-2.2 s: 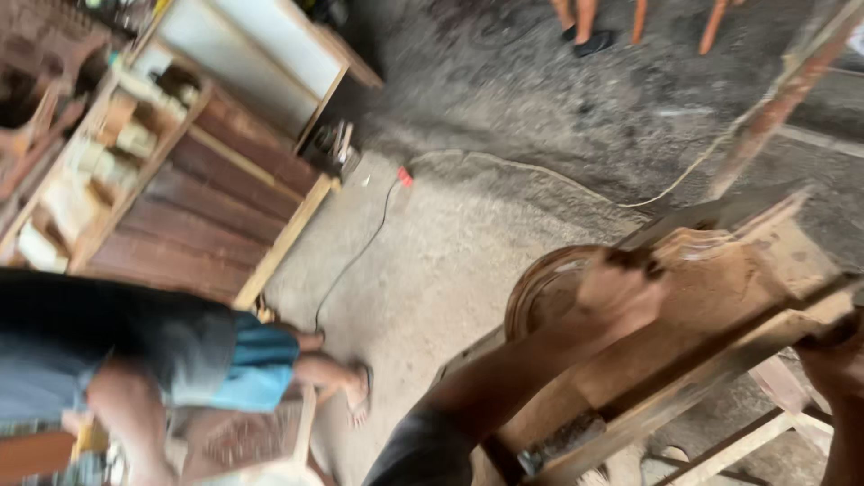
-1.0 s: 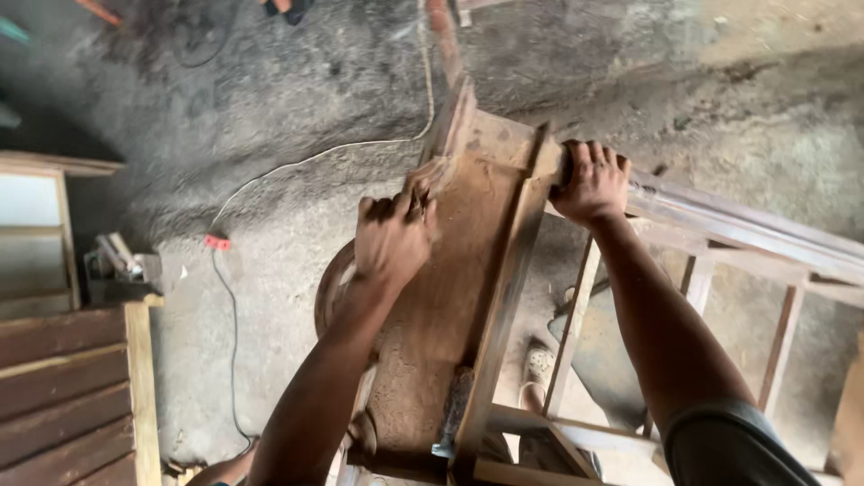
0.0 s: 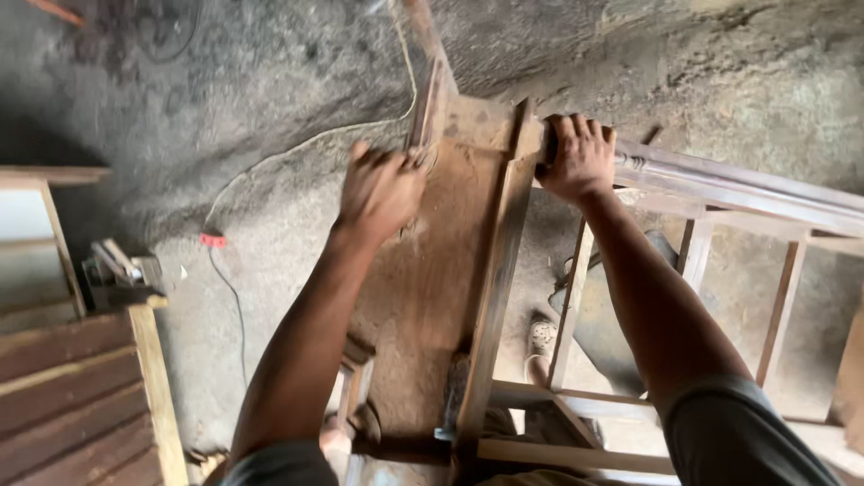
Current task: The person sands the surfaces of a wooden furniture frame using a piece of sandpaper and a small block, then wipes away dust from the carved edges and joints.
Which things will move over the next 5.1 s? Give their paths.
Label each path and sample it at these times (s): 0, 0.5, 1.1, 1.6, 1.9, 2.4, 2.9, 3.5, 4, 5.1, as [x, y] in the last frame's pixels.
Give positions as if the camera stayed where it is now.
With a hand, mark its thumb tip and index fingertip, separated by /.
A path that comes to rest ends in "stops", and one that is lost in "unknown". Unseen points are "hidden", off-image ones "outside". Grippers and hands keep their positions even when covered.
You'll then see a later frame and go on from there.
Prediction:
small folded piece of sandpaper: [416, 158] [401, 183] [402, 178] [403, 170] [395, 184] [376, 206] [377, 200] [392, 223] [398, 204] [388, 220]
left hand: [412, 178]/[403, 187] [410, 195]/[402, 186] [409, 187]/[399, 182] [406, 182]/[398, 194] [396, 196]/[392, 188] [389, 209]/[380, 214] [385, 197]/[378, 206] [401, 231]/[392, 218] [411, 223]/[399, 249] [402, 213]/[389, 202]
right hand: [541, 174]/[555, 128] [539, 172]/[555, 127] [538, 178]/[555, 128] [535, 175]/[549, 128] [531, 172]/[545, 126] [536, 172]/[553, 122] [537, 164]/[554, 116] [535, 171]/[557, 122] [530, 174]/[551, 126] [525, 164]/[547, 113]

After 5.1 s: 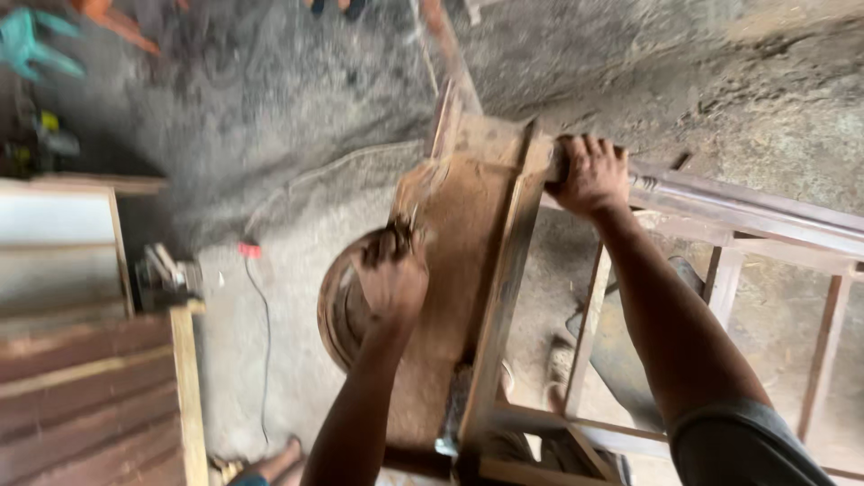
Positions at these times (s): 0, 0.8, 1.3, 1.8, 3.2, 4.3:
small folded piece of sandpaper: [404, 229] [404, 180] [351, 420] outside [284, 470] [417, 405]
left hand: [417, 223]/[405, 212] [414, 198]/[407, 183] [348, 414]/[353, 414] outside/[399, 474] [303, 451]/[316, 445] [415, 394]/[453, 376]
right hand: [540, 180]/[562, 131] [535, 177]/[557, 129] [558, 194]/[571, 137] outside/[387, 474] outside [414, 421]/[420, 418]

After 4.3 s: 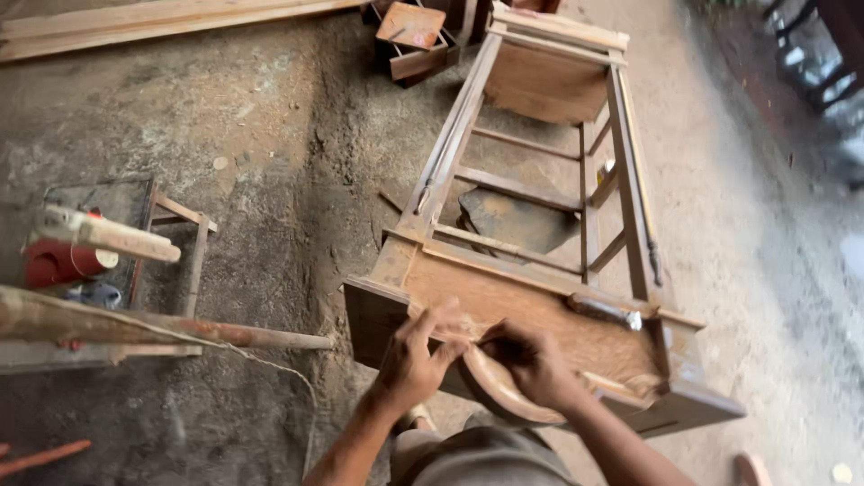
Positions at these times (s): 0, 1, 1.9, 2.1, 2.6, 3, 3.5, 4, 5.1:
small folded piece of sandpaper: [473, 344] [426, 344] [416, 350] [420, 351] [424, 355] [396, 324] [404, 333] [402, 323] [402, 333]
left hand: [460, 339]/[448, 309] [379, 291]/[370, 292] [387, 301]/[380, 303] [391, 297]/[385, 299] [386, 278]/[381, 284] [366, 271]/[363, 274] stops
right hand: [489, 351]/[486, 346] [417, 346]/[423, 350] [417, 348]/[426, 351] [420, 363]/[434, 368] [418, 342]/[428, 350] [393, 310]/[405, 319] [408, 319]/[416, 328] [402, 321]/[413, 331] [404, 326]/[414, 333]

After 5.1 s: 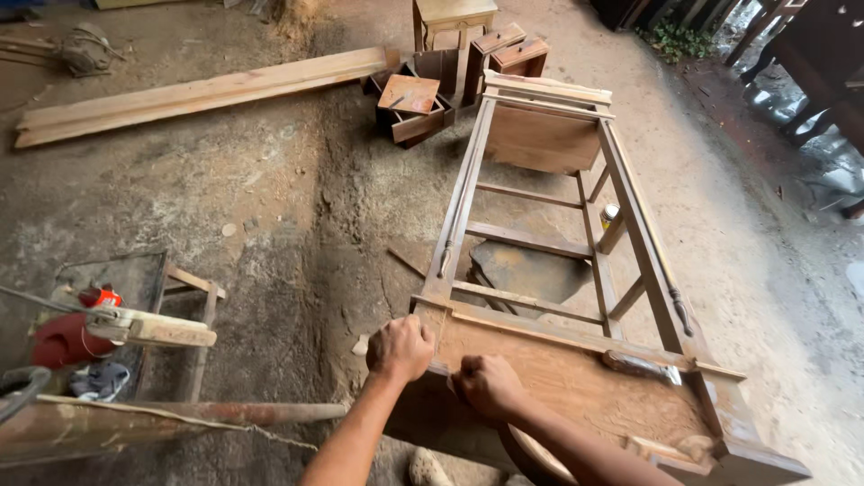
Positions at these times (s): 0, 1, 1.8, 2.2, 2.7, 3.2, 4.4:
small folded piece of sandpaper: [456, 382] [460, 397] [452, 378] [450, 385] [481, 429] [429, 398] [440, 394]
left hand: [424, 322]/[416, 328] [424, 333]/[414, 339] [420, 340]/[413, 347] [416, 340]/[407, 348] [427, 350]/[419, 355] [397, 355]/[386, 361] [402, 353]/[396, 360]
right hand: [458, 375]/[468, 381] [461, 390]/[469, 394] [450, 386]/[460, 391] [445, 380]/[454, 388] [463, 413]/[476, 418] [431, 396]/[437, 398] [439, 405]/[450, 406]

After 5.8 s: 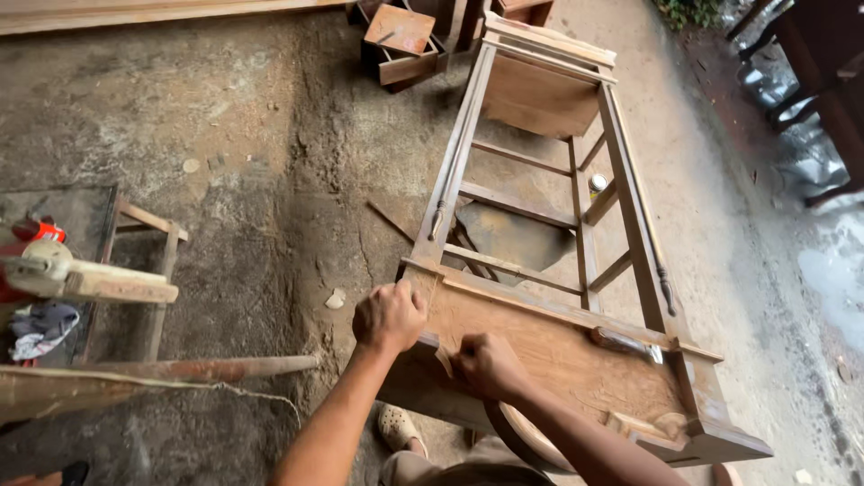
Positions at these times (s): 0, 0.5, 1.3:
small folded piece of sandpaper: [459, 359] [450, 342] [466, 353]

